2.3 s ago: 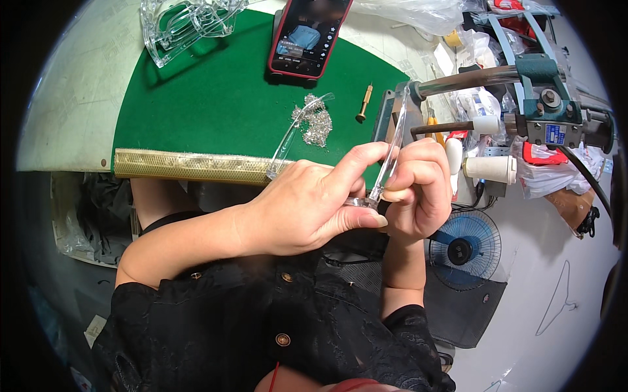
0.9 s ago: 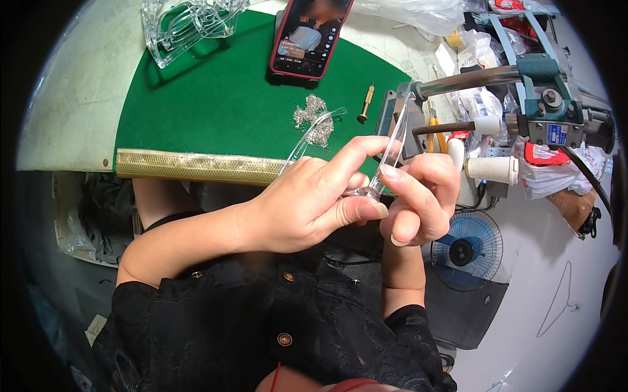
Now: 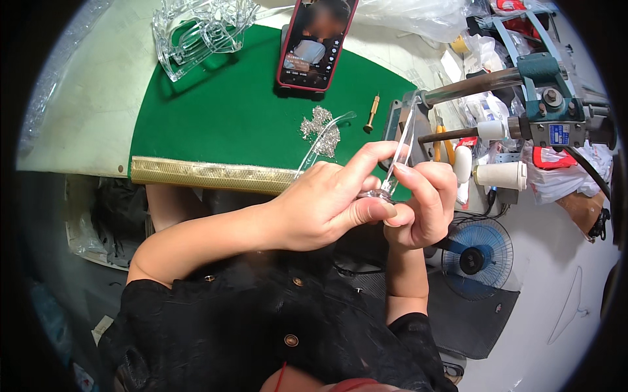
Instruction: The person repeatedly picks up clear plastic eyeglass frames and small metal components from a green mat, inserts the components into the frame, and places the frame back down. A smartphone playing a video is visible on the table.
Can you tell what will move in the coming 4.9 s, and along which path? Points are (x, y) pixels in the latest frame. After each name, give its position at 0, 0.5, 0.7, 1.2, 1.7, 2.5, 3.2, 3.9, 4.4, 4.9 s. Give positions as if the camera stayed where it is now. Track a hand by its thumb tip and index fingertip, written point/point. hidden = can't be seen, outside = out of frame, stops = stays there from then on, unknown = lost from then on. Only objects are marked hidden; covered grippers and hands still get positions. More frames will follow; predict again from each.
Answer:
clear plastic eyeglass frame: (381, 181) (435, 161) (455, 152) (476, 141) (460, 139) (72, 123) (96, 104) stops
clear plastic eyeglass frame: hidden hidden hidden hidden hidden hidden (171, 10) (178, 99) (265, 160) (270, 161)
left hand: (395, 213)/(392, 143) (420, 188)/(425, 153) (434, 169)/(426, 156) (460, 157)/(450, 147) (467, 154)/(455, 145) (56, 125)/(76, 108) outside (145, 108)/(207, 44) (286, 220)/(277, 118) (292, 214)/(284, 120)
right hand: (378, 227)/(402, 166) (455, 175)/(439, 155) (480, 162)/(466, 147) (494, 147)/(491, 145) (593, 199)/(595, 176) (433, 177)/(446, 169) (388, 171)/(395, 168) (343, 189)/(344, 168) (354, 173)/(355, 167) (353, 176)/(353, 170)

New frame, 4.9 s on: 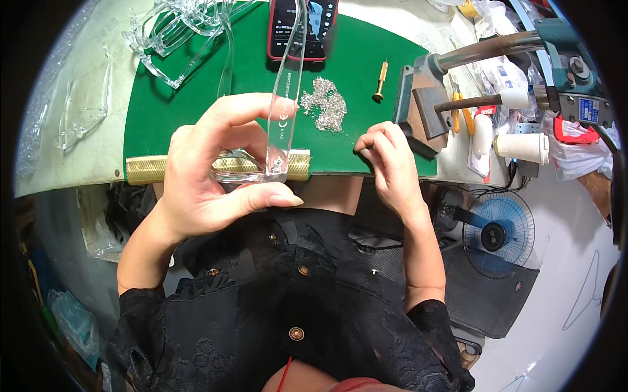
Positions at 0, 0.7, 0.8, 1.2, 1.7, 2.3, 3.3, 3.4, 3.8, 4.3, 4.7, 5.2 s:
clear plastic eyeglass frame: (260, 147) (264, 148) (263, 149) (263, 148) (267, 148) (278, 148) (387, 176) (386, 175) (387, 174) (386, 171) (388, 170) (410, 137)
left hand: (292, 205)/(272, 98) (292, 214)/(278, 101) (291, 215)/(276, 102) (292, 216)/(277, 97) (295, 218)/(281, 102) (306, 223)/(297, 103) (388, 216)/(408, 139) (388, 217)/(409, 139) (389, 215)/(408, 138) (387, 208)/(402, 132) (394, 209)/(408, 132) (399, 163)/(423, 97)
right hand: (365, 151)/(365, 144) (360, 143)/(368, 143) (356, 141)/(365, 142) (368, 150)/(369, 146) (364, 152)/(368, 148) (362, 151)/(368, 150) (398, 189)/(411, 170) (397, 189)/(411, 170) (403, 184)/(414, 168) (405, 161)/(413, 160) (411, 179)/(415, 167) (413, 168)/(422, 124)

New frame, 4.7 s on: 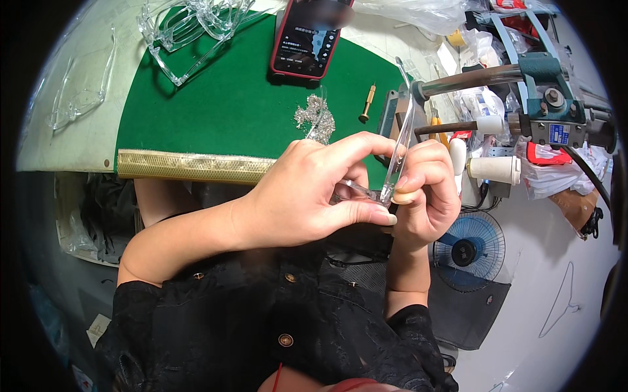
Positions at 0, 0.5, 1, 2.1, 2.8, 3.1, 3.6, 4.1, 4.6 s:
clear plastic eyeglass frame: (375, 182) (394, 155) (473, 133) (401, 136) (160, 161) (178, 174) (231, 154) stops
left hand: (377, 218)/(393, 151) (382, 178)/(409, 121) (451, 145)/(456, 142) (358, 181)/(422, 130) (85, 130)/(136, 78) (181, 200)/(182, 85) (244, 200)/(229, 86) (239, 209)/(226, 89) (242, 199)/(228, 87)
right hand: (396, 190)/(398, 181) (396, 181)/(406, 145) (484, 143)/(481, 142) (447, 153)/(457, 133) (341, 168)/(337, 153) (347, 169)/(346, 158) (348, 173)/(344, 157) (344, 167)/(344, 158) (347, 171)/(349, 156)

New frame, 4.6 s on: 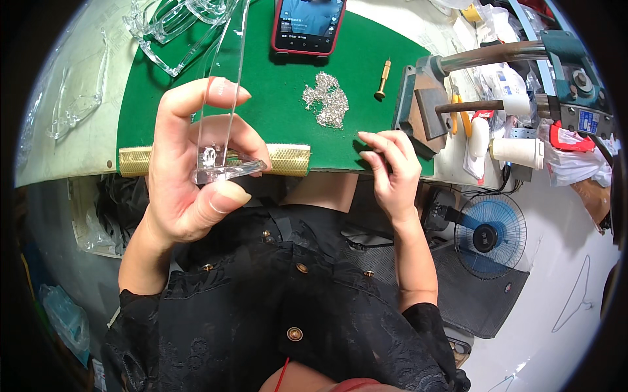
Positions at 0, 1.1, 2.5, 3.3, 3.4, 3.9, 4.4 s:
clear plastic eyeglass frame: (222, 147) (229, 148) (241, 157) (381, 177) stops
left hand: (234, 199)/(220, 72) (239, 203)/(230, 82) (257, 227)/(236, 73) (398, 228)/(397, 123) (397, 226)/(398, 124) (399, 226)/(396, 128) (400, 226)/(397, 122)
right hand: (364, 153)/(365, 137) (363, 146)/(362, 141) (353, 142)/(361, 140) (389, 172)/(410, 167) (389, 177)/(410, 169) (391, 186)/(407, 170) (411, 172)/(425, 162)

